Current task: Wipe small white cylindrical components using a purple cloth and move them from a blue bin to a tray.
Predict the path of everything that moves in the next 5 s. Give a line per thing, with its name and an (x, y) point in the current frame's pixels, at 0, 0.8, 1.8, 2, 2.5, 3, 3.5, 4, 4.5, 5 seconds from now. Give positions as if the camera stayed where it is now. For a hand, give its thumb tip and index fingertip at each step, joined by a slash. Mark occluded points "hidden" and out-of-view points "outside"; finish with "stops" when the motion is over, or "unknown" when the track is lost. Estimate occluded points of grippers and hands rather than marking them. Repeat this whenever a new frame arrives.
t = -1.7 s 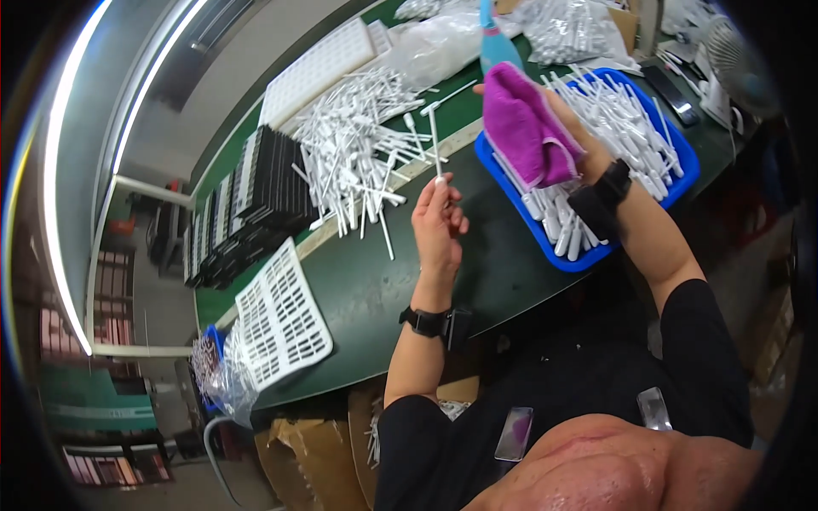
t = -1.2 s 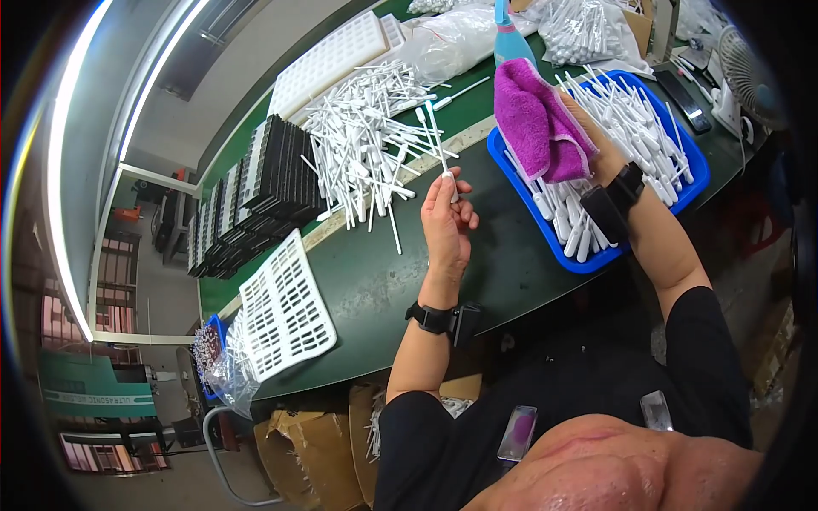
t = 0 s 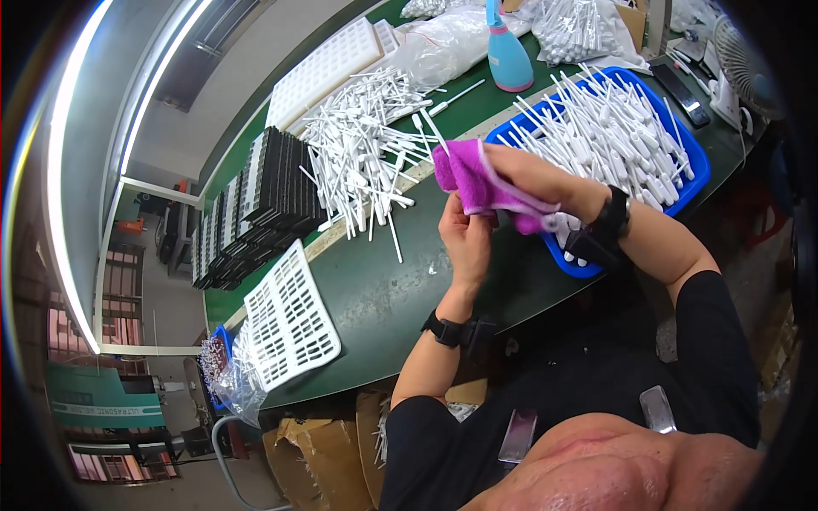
purple cloth: (479, 183) (472, 176) (493, 164) (471, 148) (525, 141) (507, 168) (502, 198) (510, 184) (576, 229) (566, 221)
white cylindrical component: (438, 138) (468, 152) (407, 169) (452, 145) (509, 190) (467, 187) (422, 187) (474, 196) (513, 135) hidden
left hand: (478, 196)/(484, 193) (490, 190)/(497, 197) (430, 186)/(449, 184) (467, 186)/(480, 191) (520, 201)/(531, 217) (446, 186)/(464, 184) (386, 193)/(405, 183) (473, 197)/(469, 186) (504, 123)/(506, 137) (502, 95)/(492, 106)
right hand: (477, 157)/(453, 167) (485, 126)/(465, 141) (495, 125)/(474, 142) (481, 147)/(463, 164) (521, 98)/(504, 114) (498, 132)/(482, 139) (480, 185)/(472, 195) (489, 145)/(477, 157) (541, 218)/(539, 239) (552, 225)/(542, 237)

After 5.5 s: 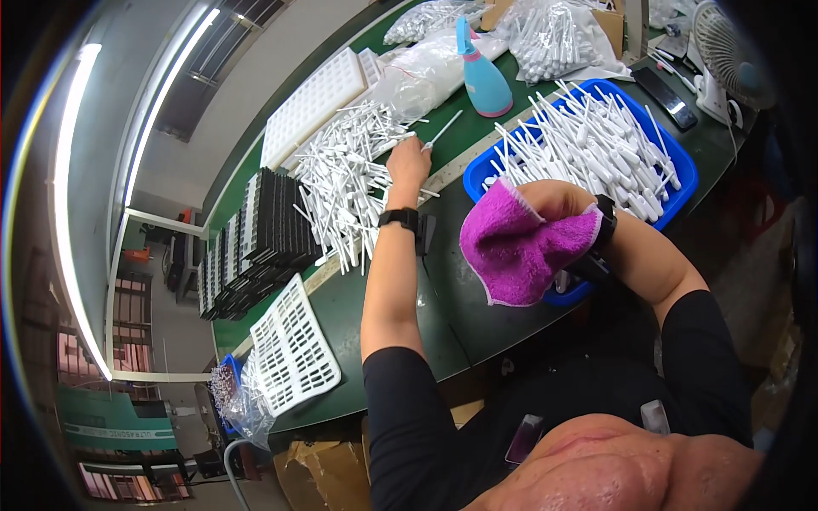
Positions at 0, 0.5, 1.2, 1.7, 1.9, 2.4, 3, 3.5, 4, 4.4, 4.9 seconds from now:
purple cloth: (518, 245) (522, 196) (531, 173) (497, 172) (514, 173) (511, 172) (505, 176) (531, 124) (478, 179) (497, 156) (487, 230)
white cylindrical component: (440, 133) (431, 162) (429, 195) (401, 181) (413, 179) (411, 181) (405, 188) (435, 165) (470, 140) (512, 203) (440, 209)
left hand: (425, 149)/(416, 147) (429, 194)/(434, 186) (429, 211)/(426, 202) (408, 220)/(406, 208) (411, 218)/(411, 206) (410, 219)/(410, 207) (408, 224)/(407, 211) (444, 187)/(447, 174) (492, 206)/(486, 204) (521, 214)/(528, 217) (420, 208)/(446, 217)
right hand: (522, 255)/(493, 240) (522, 146)/(487, 163) (507, 123)/(495, 136) (507, 121)/(475, 135) (519, 117)/(488, 132) (508, 119)/(481, 130) (504, 121)/(476, 132) (538, 91)/(515, 96) (476, 167)/(467, 168) (496, 129)/(482, 140) (466, 221)/(464, 231)

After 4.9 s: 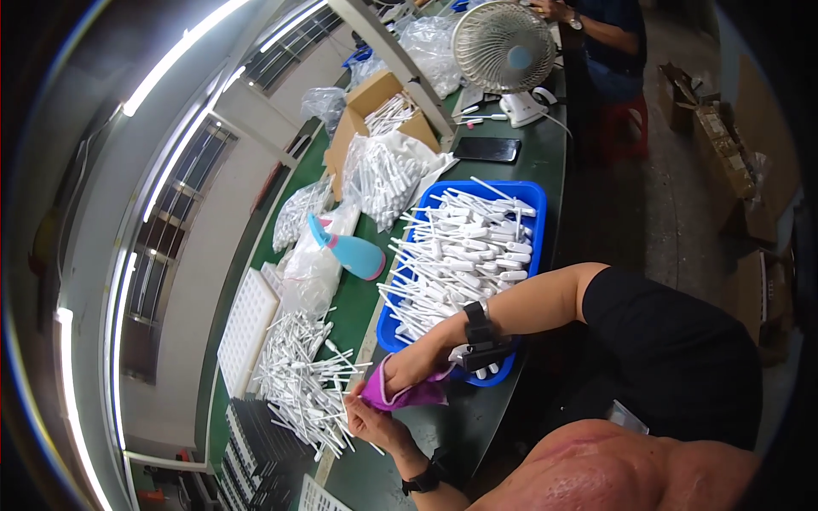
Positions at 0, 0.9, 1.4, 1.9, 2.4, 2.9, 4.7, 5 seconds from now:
purple cloth: (399, 387) (375, 350) (440, 410) (426, 256) (381, 318) (377, 317) (383, 317) (368, 332)
white cylindrical component: (320, 384) (320, 384) (320, 384) (320, 384) (319, 370) (319, 360) (328, 424) (362, 398)
left hand: (343, 399)/(366, 394) (365, 422)/(361, 406) (326, 388)/(338, 388) (380, 337)/(379, 345) (334, 348)/(325, 360) (329, 355)/(319, 362) (346, 411)/(342, 397) (365, 358)/(378, 352)
right hand: (378, 392)/(385, 397) (362, 335)/(357, 345) (416, 415)/(431, 409) (411, 285)/(404, 280) (370, 292)/(354, 295) (360, 282)/(349, 299) (367, 279)/(350, 291) (368, 321)/(361, 330)

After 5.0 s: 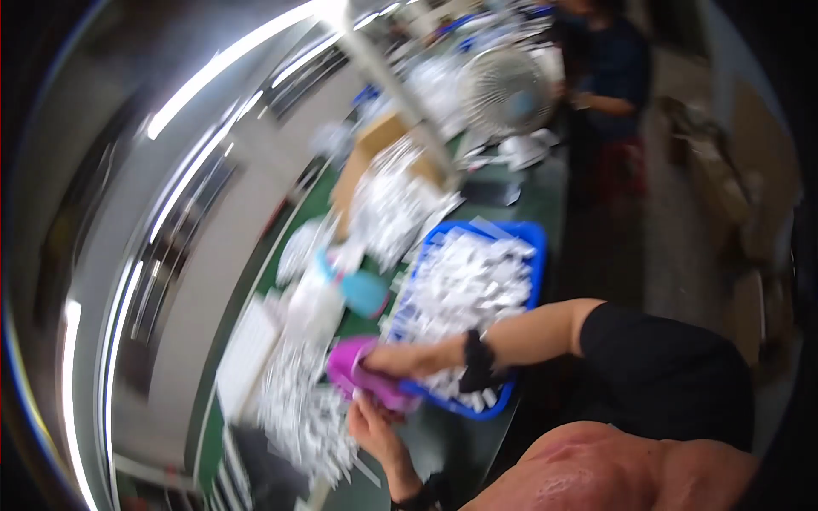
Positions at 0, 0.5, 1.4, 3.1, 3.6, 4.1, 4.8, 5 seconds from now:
purple cloth: (362, 374) (374, 354) (386, 410) (424, 358) (385, 337) (387, 348) (360, 385) (372, 387)
white cylindrical component: (358, 430) (408, 390) (344, 425) hidden hidden hidden hidden hidden
white cylindrical component: hidden hidden hidden hidden hidden (338, 378) (345, 434) (343, 421)
left hand: (358, 398)/(371, 393) (401, 394)/(409, 391) (318, 432)/(341, 437) (347, 378)/(351, 378) (323, 363)/(320, 367) (352, 381)/(347, 379) (366, 442)/(363, 429) (361, 441)/(363, 427)
right hand: (361, 364)/(354, 372) (358, 331)/(354, 349) (374, 416)/(374, 427) (398, 336)/(383, 354) (371, 299)/(352, 310) (358, 317)/(352, 331) (348, 356)/(340, 369) (353, 356)/(343, 370)

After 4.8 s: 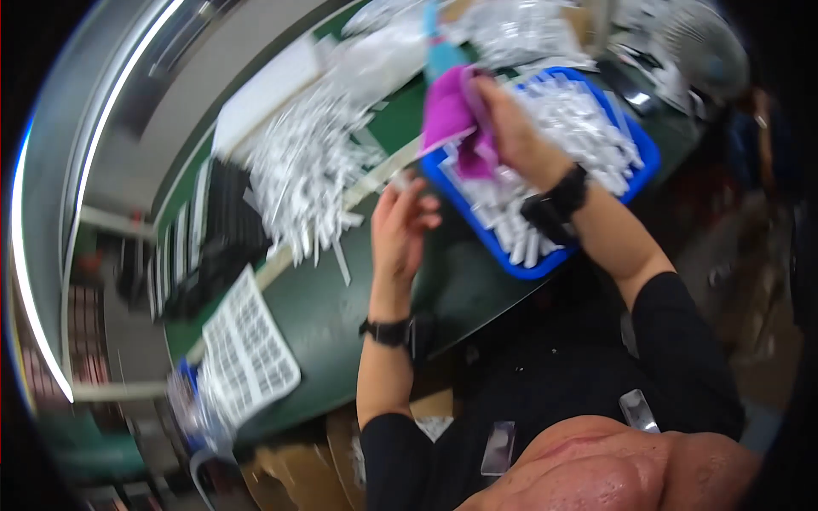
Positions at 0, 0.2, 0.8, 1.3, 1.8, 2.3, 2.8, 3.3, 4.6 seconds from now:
purple cloth: (458, 118) (468, 129) (467, 133) (459, 110) (486, 118) (464, 133) (467, 181) (473, 143) (553, 99)
white cylindrical component: (387, 166) (399, 148) (396, 152) (393, 127) (497, 163) (441, 74) (421, 154) (405, 148) hidden
left hand: (407, 190)/(411, 174) (405, 184)/(415, 170) (395, 186)/(408, 181) (406, 163)/(415, 150) (493, 173)/(506, 189) (461, 166)/(471, 185) (404, 153)/(423, 170) (372, 160)/(393, 162) (455, 119)/(455, 119)
right hand: (470, 78)/(449, 85) (476, 82)/(451, 88) (477, 87)/(450, 91) (477, 85)/(453, 88) (485, 81)/(464, 90) (464, 120)/(445, 123) (452, 180)/(438, 191) (461, 127)/(448, 138) (586, 71)/(555, 74)

